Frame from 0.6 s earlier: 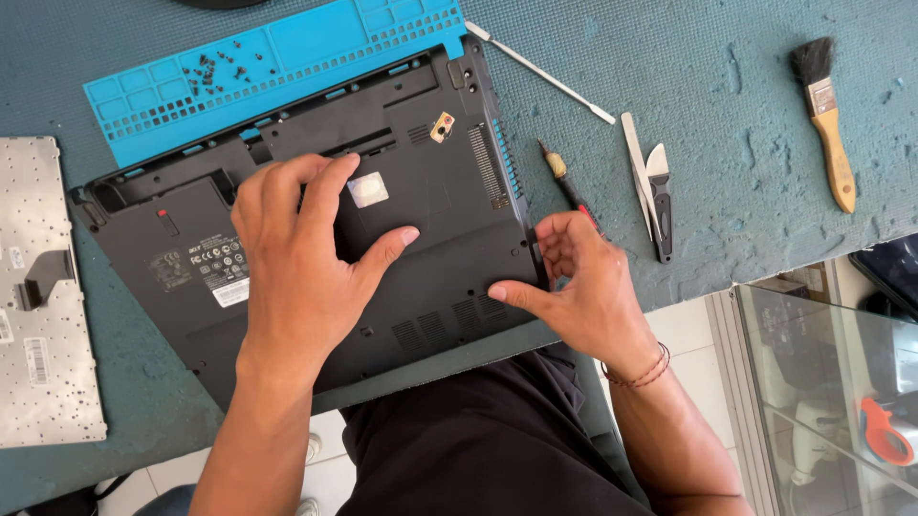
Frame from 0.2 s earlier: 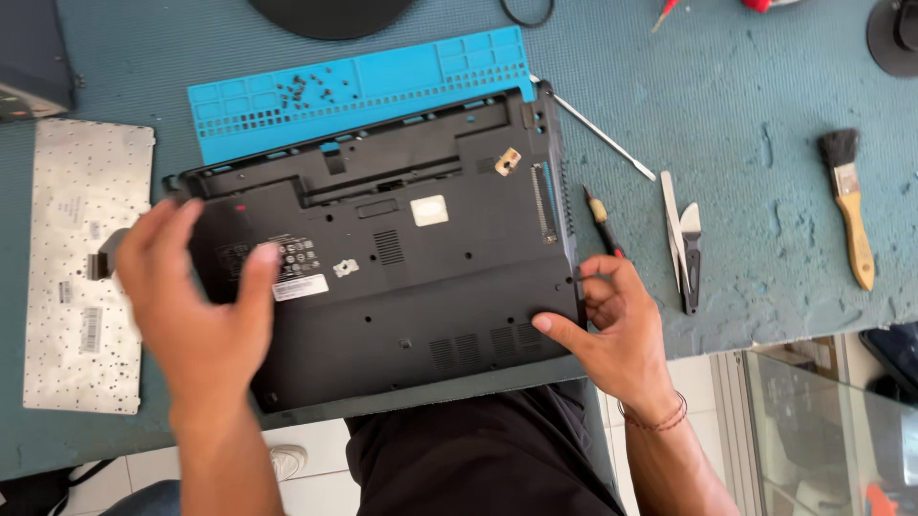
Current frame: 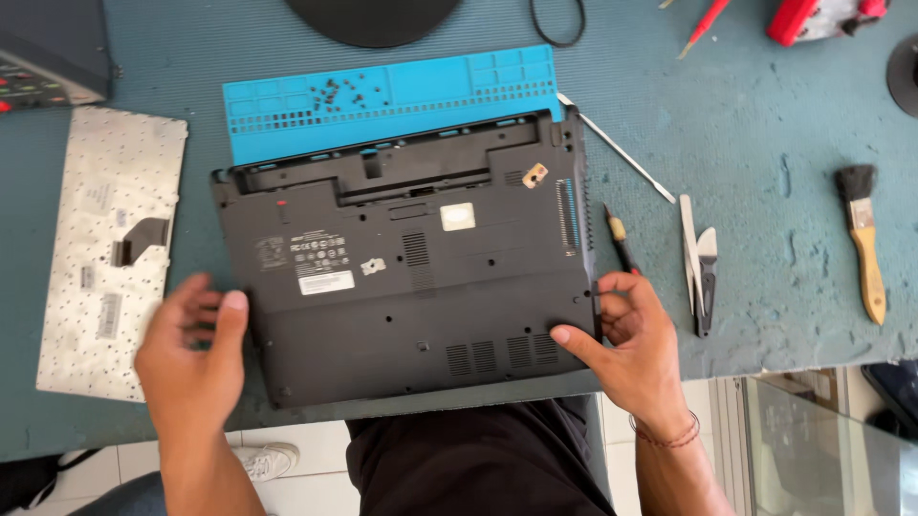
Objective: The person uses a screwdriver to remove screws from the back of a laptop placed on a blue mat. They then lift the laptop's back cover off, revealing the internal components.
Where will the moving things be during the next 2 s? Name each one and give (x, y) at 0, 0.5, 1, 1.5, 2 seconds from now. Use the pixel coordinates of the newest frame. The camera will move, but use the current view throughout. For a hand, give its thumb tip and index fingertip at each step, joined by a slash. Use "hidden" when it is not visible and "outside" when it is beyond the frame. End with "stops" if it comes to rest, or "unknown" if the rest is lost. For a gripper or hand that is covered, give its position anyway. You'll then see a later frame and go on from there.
black laptop back cover: (413, 264) (411, 263) (396, 268) (414, 216) (535, 93)
left hand: (232, 298)/(205, 278) (261, 338)/(246, 307) (238, 368)/(213, 326) (200, 319)/(190, 264) (260, 283)/(130, 146)
right hand: (557, 329)/(595, 291) (559, 319)/(591, 281) (564, 323)/(595, 278) (621, 296)/(644, 250) (740, 307)/(821, 232)

